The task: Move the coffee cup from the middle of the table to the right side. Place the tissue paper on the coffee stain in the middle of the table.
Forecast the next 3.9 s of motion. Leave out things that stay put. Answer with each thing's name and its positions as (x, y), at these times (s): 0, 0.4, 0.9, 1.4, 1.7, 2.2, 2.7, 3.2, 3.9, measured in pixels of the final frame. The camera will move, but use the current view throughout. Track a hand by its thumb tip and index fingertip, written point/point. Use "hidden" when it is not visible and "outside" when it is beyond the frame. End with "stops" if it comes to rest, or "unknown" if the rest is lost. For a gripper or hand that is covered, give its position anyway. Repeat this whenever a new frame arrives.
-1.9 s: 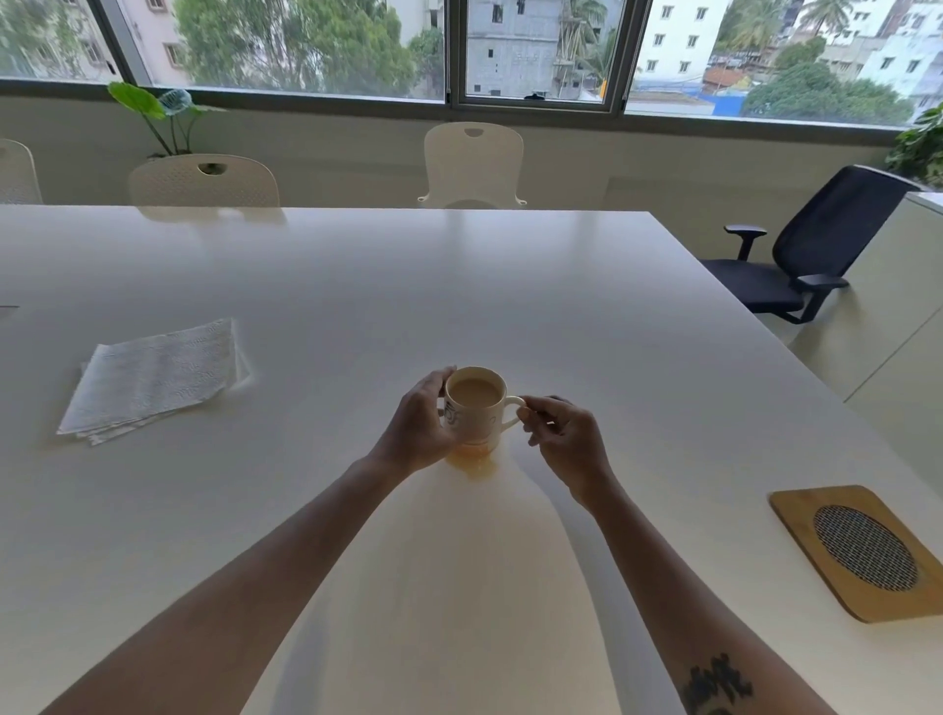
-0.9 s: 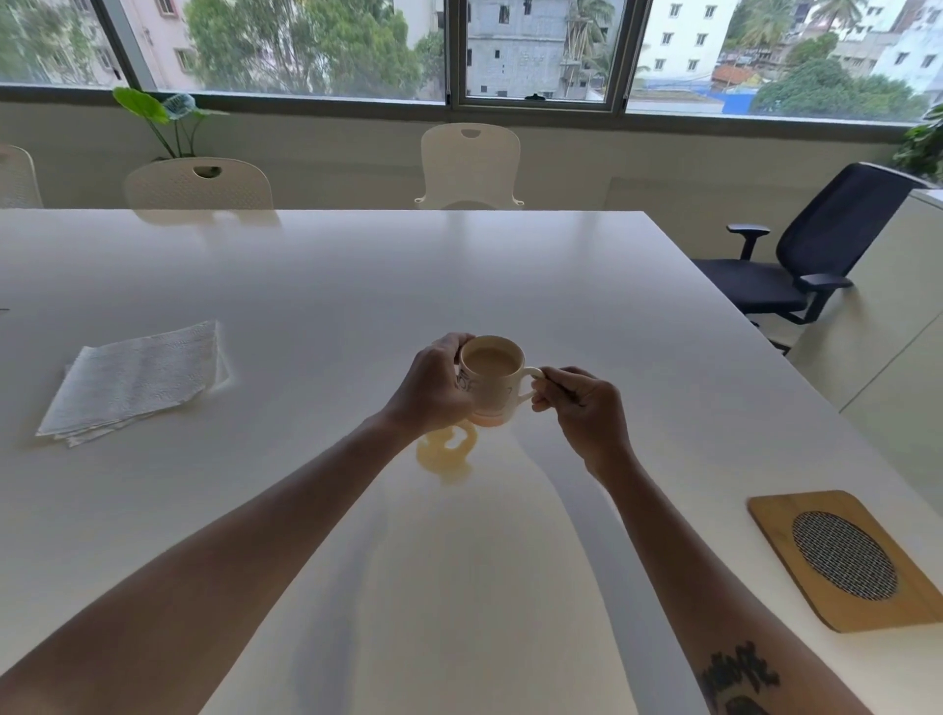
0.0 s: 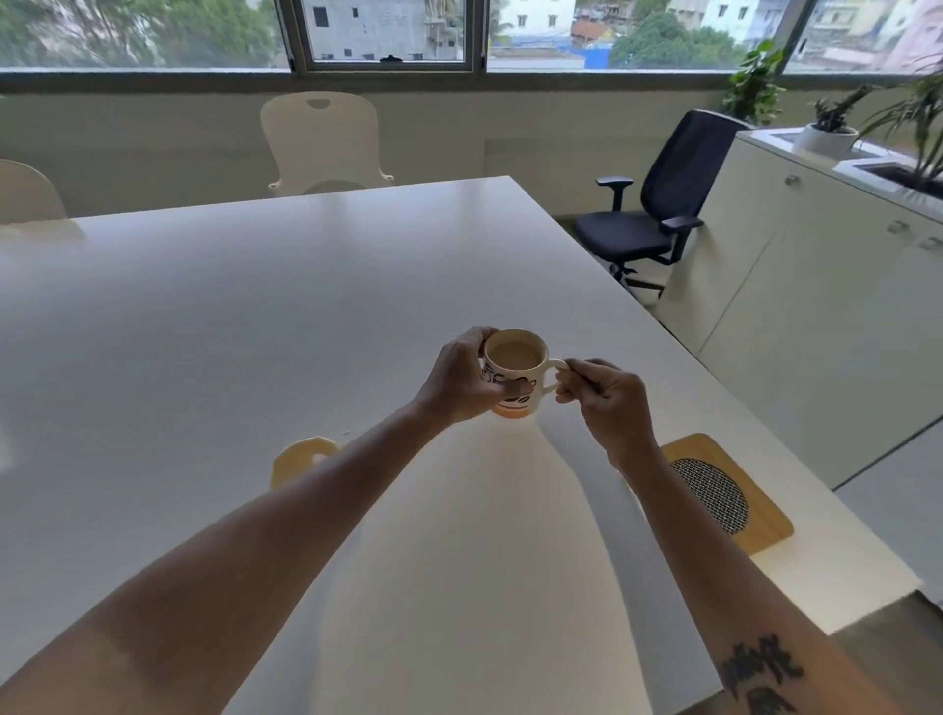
left hand: (526, 392)/(501, 340) (527, 395)/(503, 344) (527, 397)/(496, 342) (425, 355)/(385, 304) (323, 350)/(275, 291) (44, 323)/outside outside outside outside
right hand: (566, 375)/(562, 365) (566, 379)/(561, 370) (566, 377)/(563, 368) (579, 359)/(594, 327) (559, 317)/(585, 276) (393, 251)/(426, 192) (120, 261)/(150, 188) outside (3, 534)/(14, 446)

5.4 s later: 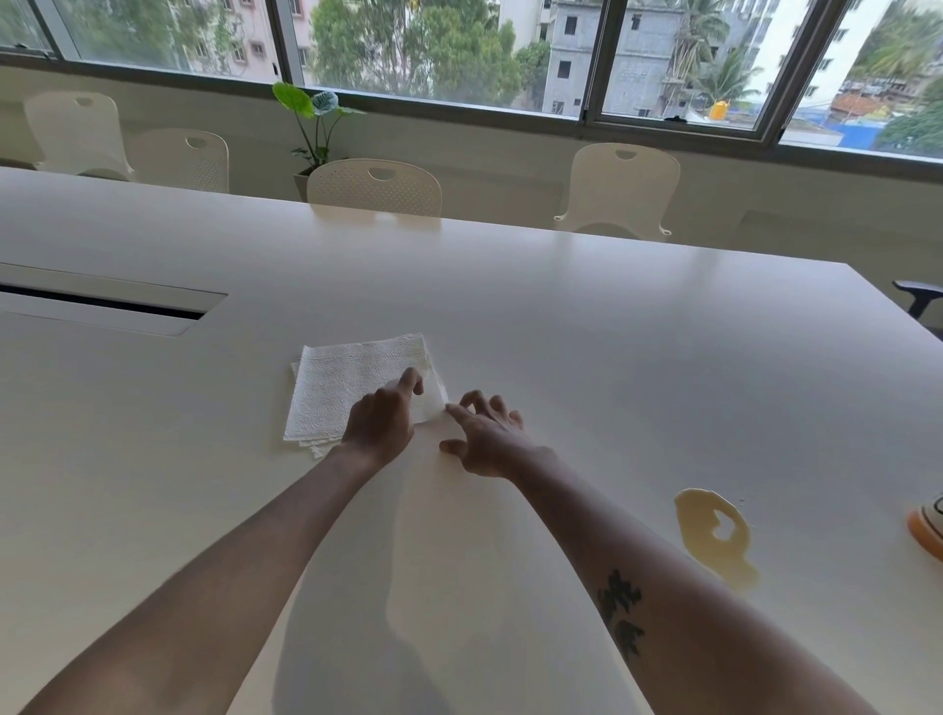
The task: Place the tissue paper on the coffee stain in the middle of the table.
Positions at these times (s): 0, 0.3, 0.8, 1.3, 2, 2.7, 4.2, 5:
white tissue paper: (358, 382) (358, 382) (355, 381) (355, 375) (406, 312) (620, 318) (701, 503) (679, 529)
left hand: (402, 407)/(414, 391) (434, 415)/(415, 389) (421, 395)/(411, 391) (404, 384)/(400, 405) (389, 233)/(403, 257) (592, 258)/(608, 261) (654, 554)/(647, 538) (644, 518)/(639, 478)
right hand: (443, 443)/(447, 403) (442, 443)/(431, 396) (442, 442)/(432, 391) (443, 442)/(436, 389) (446, 389)/(446, 397) (654, 380)/(638, 373) (804, 575)/(802, 562) (727, 517)/(743, 477)

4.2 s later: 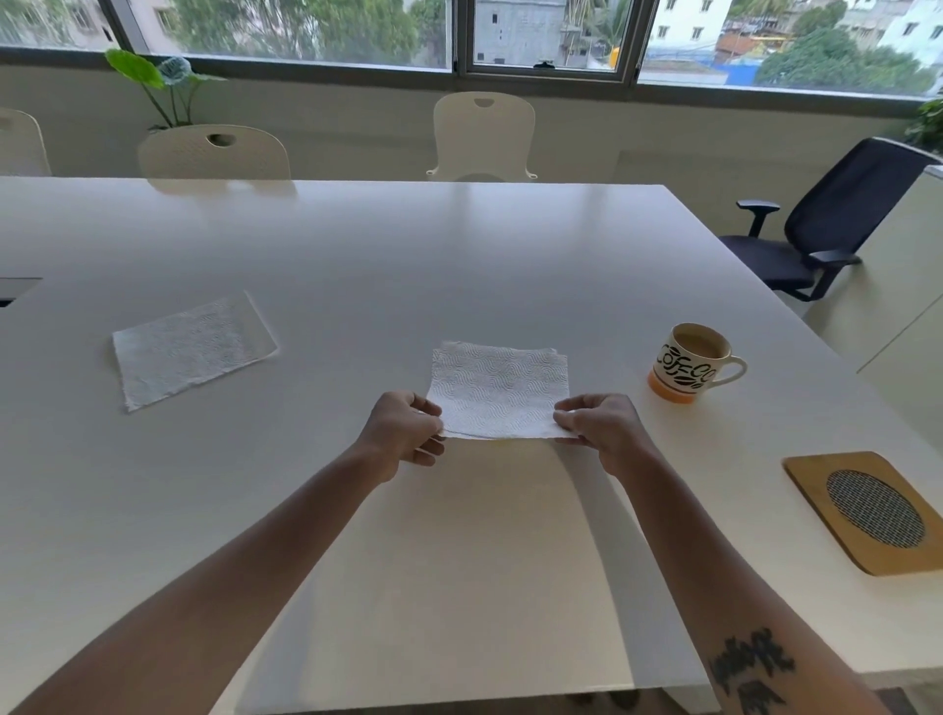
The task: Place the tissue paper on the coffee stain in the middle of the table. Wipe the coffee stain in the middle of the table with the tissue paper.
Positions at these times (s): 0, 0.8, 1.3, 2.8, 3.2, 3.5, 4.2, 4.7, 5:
white tissue paper: (500, 392) (485, 415) (485, 411) (487, 413) (491, 415) (493, 419) (482, 426) (468, 439) (549, 395)
left hand: (433, 431)/(432, 421) (431, 406)/(432, 376) (439, 411)/(432, 369) (435, 411)/(430, 369) (450, 382)/(466, 359) (457, 379)/(469, 365) (438, 426)/(458, 417) (402, 406)/(421, 393) (366, 418)/(382, 402)
right hand: (556, 425)/(559, 417) (490, 391)/(513, 360) (453, 403)/(476, 365) (498, 390)/(521, 359) (528, 383)/(518, 365) (532, 399)/(515, 368) (450, 443)/(505, 412) (454, 461)/(449, 429) (551, 411)/(537, 389)

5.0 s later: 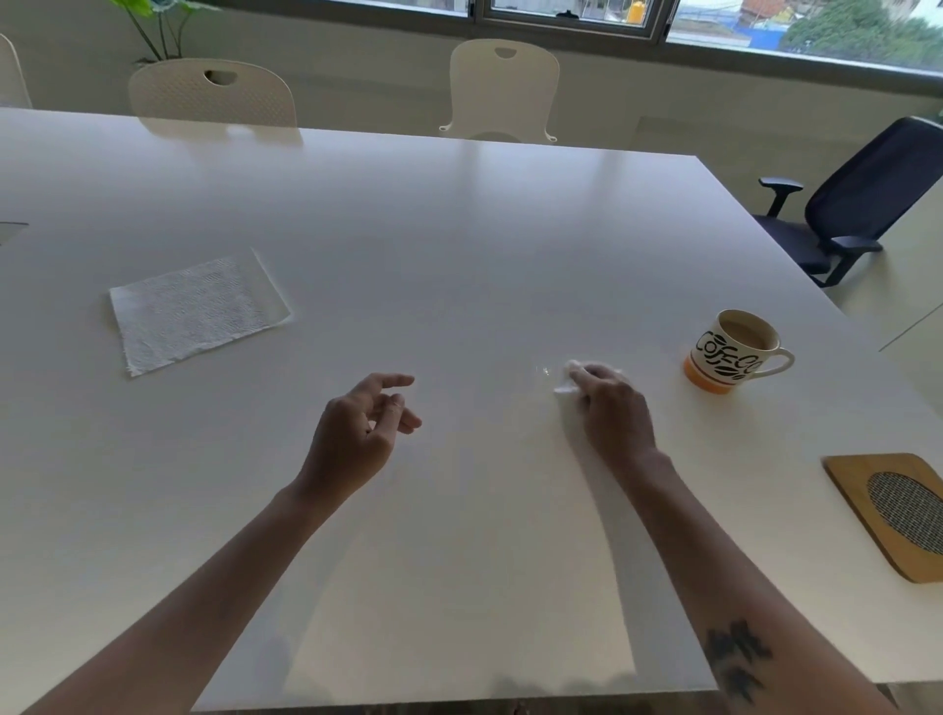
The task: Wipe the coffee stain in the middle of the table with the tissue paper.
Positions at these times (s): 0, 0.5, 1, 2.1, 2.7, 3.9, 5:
white tissue paper: (582, 379) (557, 445) (514, 490) (596, 372) (476, 409) (670, 419) (859, 450)
left hand: (393, 397)/(409, 380) (381, 384)/(392, 360) (391, 381)/(401, 356) (378, 405)/(385, 389) (395, 388)/(402, 368) (618, 461)/(615, 437) (734, 381)/(695, 331)
right hand: (583, 395)/(568, 371) (582, 457)/(538, 434) (543, 500)/(510, 433) (609, 392)/(617, 336) (509, 414)/(466, 363) (665, 425)/(661, 400) (869, 448)/(881, 425)

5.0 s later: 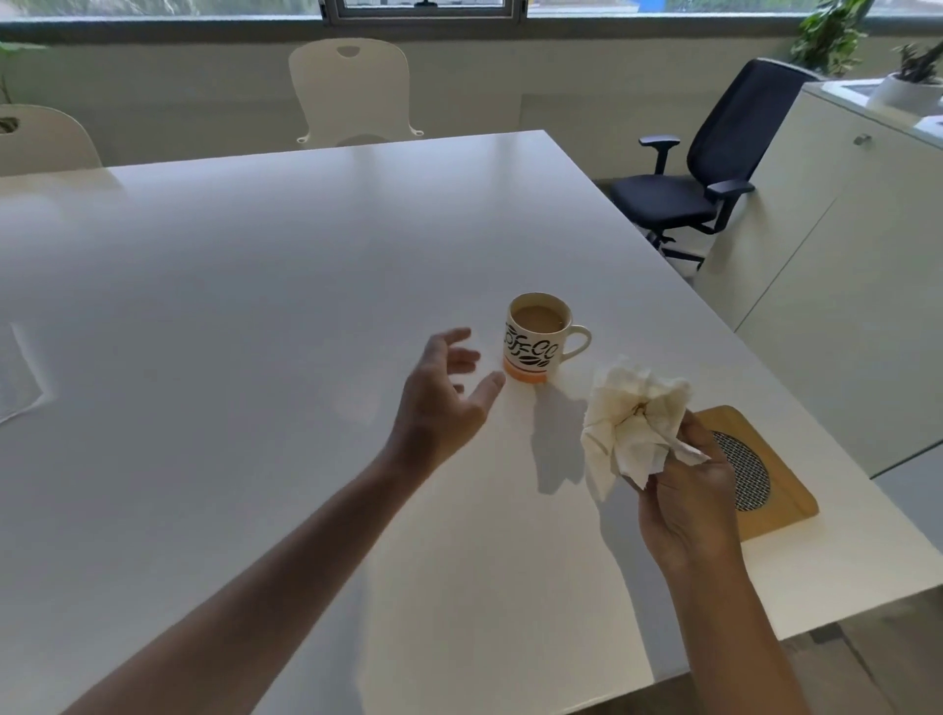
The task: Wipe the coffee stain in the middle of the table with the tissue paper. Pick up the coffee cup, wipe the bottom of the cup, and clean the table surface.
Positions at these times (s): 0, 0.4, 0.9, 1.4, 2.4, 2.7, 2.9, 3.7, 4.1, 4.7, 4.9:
cream coffee mug with orange base: (535, 338) (535, 338) (534, 338) (534, 338) (551, 286) (526, 292) (521, 289) (519, 274) (503, 265) (504, 268) (496, 265)
white tissue paper: (637, 425) (659, 413) (654, 411) (657, 411) (558, 359) (575, 338) (573, 335) (534, 366) (505, 370) (542, 326) (527, 326)
left hand: (507, 376)/(469, 327) (560, 355)/(511, 282) (560, 361)/(528, 302) (559, 359)/(528, 304) (588, 297)/(544, 240) (563, 301)/(521, 244) (556, 295)/(514, 240) (560, 276)/(504, 225) (544, 266)/(488, 217) (549, 271)/(491, 220) (540, 263)/(481, 213)
right hand: (642, 422)/(654, 393) (645, 436)/(667, 400) (640, 417)/(655, 397) (644, 420)/(666, 402) (542, 372)/(561, 344) (538, 331)/(540, 313) (538, 330)/(533, 314) (526, 360)/(521, 344) (492, 377)/(499, 355) (497, 312)/(514, 295) (490, 312)/(505, 294)

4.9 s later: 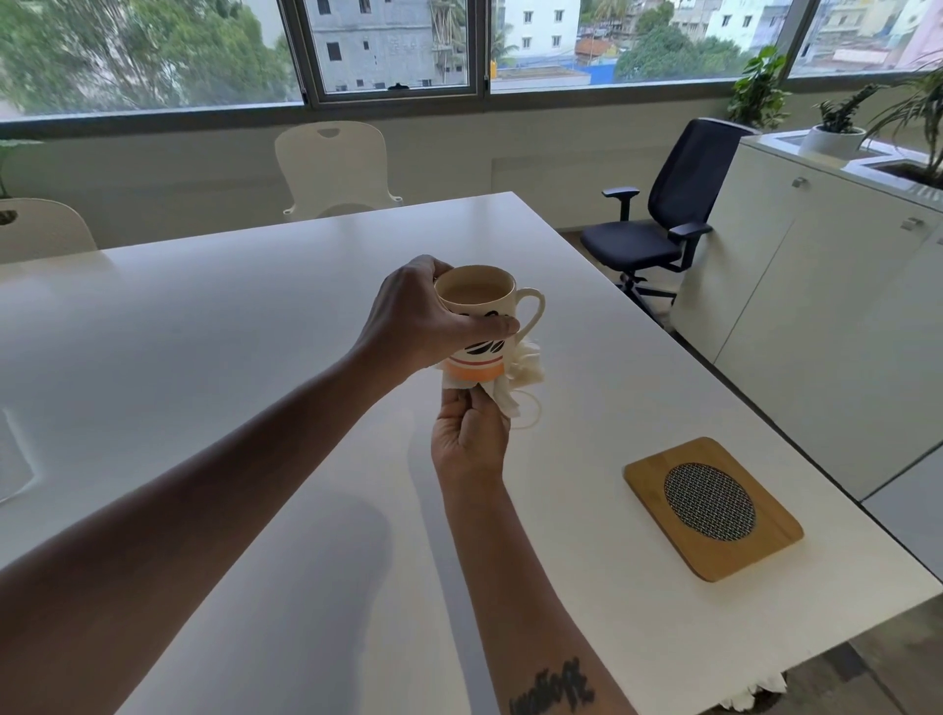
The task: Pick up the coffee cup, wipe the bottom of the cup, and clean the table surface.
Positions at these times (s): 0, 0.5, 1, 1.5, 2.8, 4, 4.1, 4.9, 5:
cream coffee mug with orange base: (476, 323) (463, 315) (455, 323) (443, 337) (425, 346) (407, 344) stops
white tissue paper: (510, 376) (473, 385) (508, 383) (578, 362) (505, 435) (503, 385) (487, 392) (525, 462) (555, 393)
left hand: (515, 320)/(459, 277) (500, 313)/(442, 269) (491, 327)/(437, 285) (477, 344)/(426, 300) (454, 352)/(410, 308) (437, 353)/(394, 305) stops
right hand: (474, 365)/(487, 347) (457, 379)/(466, 356) (496, 397)/(502, 366) (581, 380)/(564, 359) (502, 459)/(491, 440) (522, 394)/(501, 377) (506, 402)/(482, 384) (539, 451)/(519, 442) (563, 396)/(544, 383)

